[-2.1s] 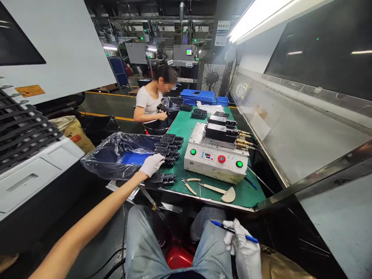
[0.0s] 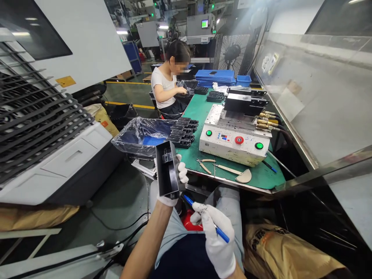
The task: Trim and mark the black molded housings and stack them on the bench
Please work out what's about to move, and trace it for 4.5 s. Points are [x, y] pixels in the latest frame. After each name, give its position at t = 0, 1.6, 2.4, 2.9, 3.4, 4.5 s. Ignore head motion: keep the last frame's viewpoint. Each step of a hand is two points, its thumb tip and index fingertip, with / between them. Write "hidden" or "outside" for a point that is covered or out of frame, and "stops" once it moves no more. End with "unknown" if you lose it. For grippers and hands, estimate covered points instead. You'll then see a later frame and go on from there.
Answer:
blue marker pen: [206, 218] [224, 176] [242, 174] [237, 176] [222, 174] [205, 193]
black molded housing: [167, 169] hidden [186, 219] [192, 206] [192, 206] [186, 200]
right hand: [205, 212]/[193, 211] [222, 168]/[212, 176] [238, 166]/[227, 172] [227, 167]/[220, 177] [211, 166]/[205, 174] [194, 189]/[194, 197]

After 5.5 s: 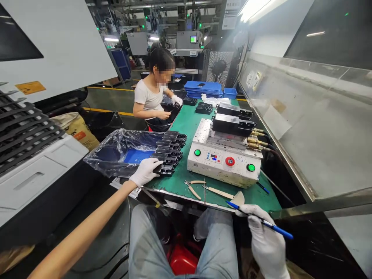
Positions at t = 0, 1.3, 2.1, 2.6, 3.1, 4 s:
blue marker pen: [259, 220] [282, 177] [276, 182] [276, 182] [276, 182] hidden
black molded housing: [162, 168] [172, 146] stops
black molded housing: [232, 126] [232, 126] [232, 126] [232, 126] [232, 126] [247, 99]
black molded housing: [234, 112] [234, 112] [234, 112] [234, 112] [234, 112] [221, 60]
left hand: [158, 174]/[163, 162] [162, 159]/[165, 162] [179, 166]/[182, 162] [187, 174]/[191, 167] [206, 153]/[205, 149] [203, 84]/[197, 79]
right hand: [250, 215]/[245, 209] [265, 174]/[261, 176] [255, 185]/[249, 181] unknown

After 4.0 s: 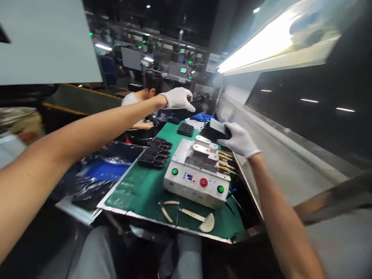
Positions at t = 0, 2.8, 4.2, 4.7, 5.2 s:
black molded housing: [216, 132] [138, 196] stops
black molded housing: [199, 101] [126, 190] stops
black molded housing: hidden outside [199, 137] [207, 139] [207, 139]
black molded housing: hidden outside [207, 258] outside [202, 202]
left hand: [185, 114]/[180, 108] outside [210, 148]/[209, 144] [213, 276]/[210, 277] unknown
right hand: [212, 143]/[215, 132] outside outside outside outside/[220, 260]

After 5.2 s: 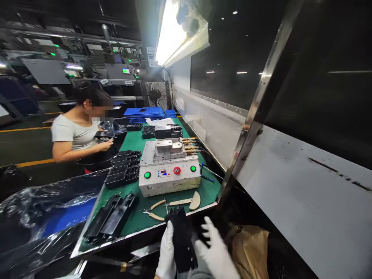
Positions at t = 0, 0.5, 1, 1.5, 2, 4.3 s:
black molded housing: [167, 133] [167, 133] [167, 133] [167, 133] hidden [162, 126]
black molded housing: [178, 191] [165, 139] [165, 146] [170, 146] [162, 135] [168, 145]
right hand: [205, 240]/[209, 219] [172, 143]/[165, 129] [164, 145]/[165, 136] [166, 117]/[171, 108] [164, 130]/[168, 122] [167, 123]/[168, 127]

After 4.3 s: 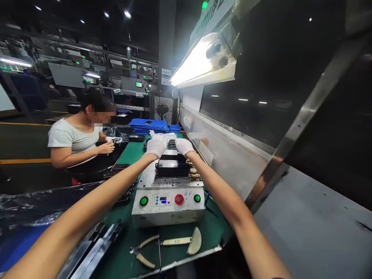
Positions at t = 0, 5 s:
black molded housing: [169, 145] [174, 156]

